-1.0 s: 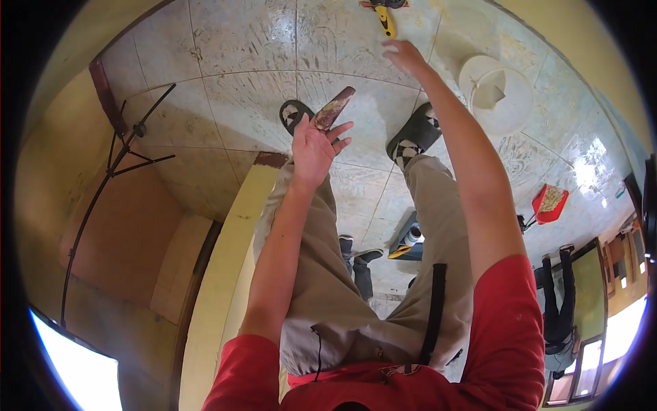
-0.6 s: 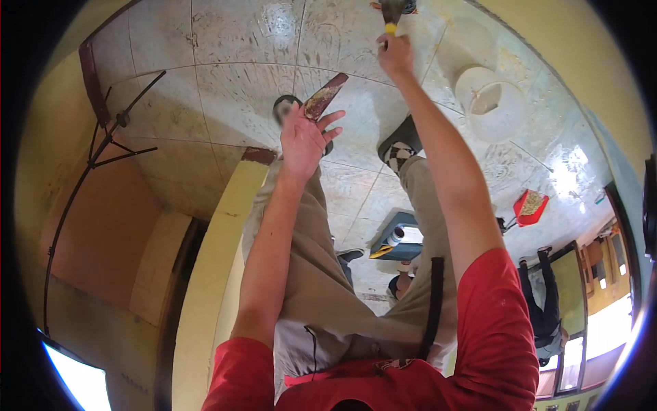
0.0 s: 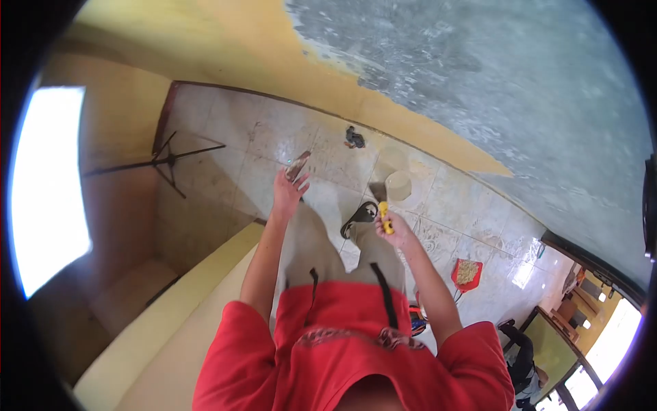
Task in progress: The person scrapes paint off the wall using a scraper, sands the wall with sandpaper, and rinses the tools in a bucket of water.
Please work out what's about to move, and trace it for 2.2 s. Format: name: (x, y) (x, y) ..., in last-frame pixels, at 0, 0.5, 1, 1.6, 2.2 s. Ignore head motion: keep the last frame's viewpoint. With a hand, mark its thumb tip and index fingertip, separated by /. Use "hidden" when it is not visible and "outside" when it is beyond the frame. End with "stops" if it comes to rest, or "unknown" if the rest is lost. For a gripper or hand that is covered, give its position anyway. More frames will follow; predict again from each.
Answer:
yellow-handled scraper: (383, 208) (372, 195) (327, 139) (298, 151) (312, 183)
folded brown sandpaper: (298, 165) (235, 186) (239, 145) (295, 141) (309, 175)
left hand: (280, 168)/(296, 165) (220, 190)/(236, 183) (231, 145)/(239, 143) (302, 145)/(299, 145) (314, 175)/(312, 174)
right hand: (382, 216)/(378, 214) (370, 195)/(365, 199) (325, 144)/(325, 149) (311, 151)/(312, 149) (348, 147)/(350, 141)

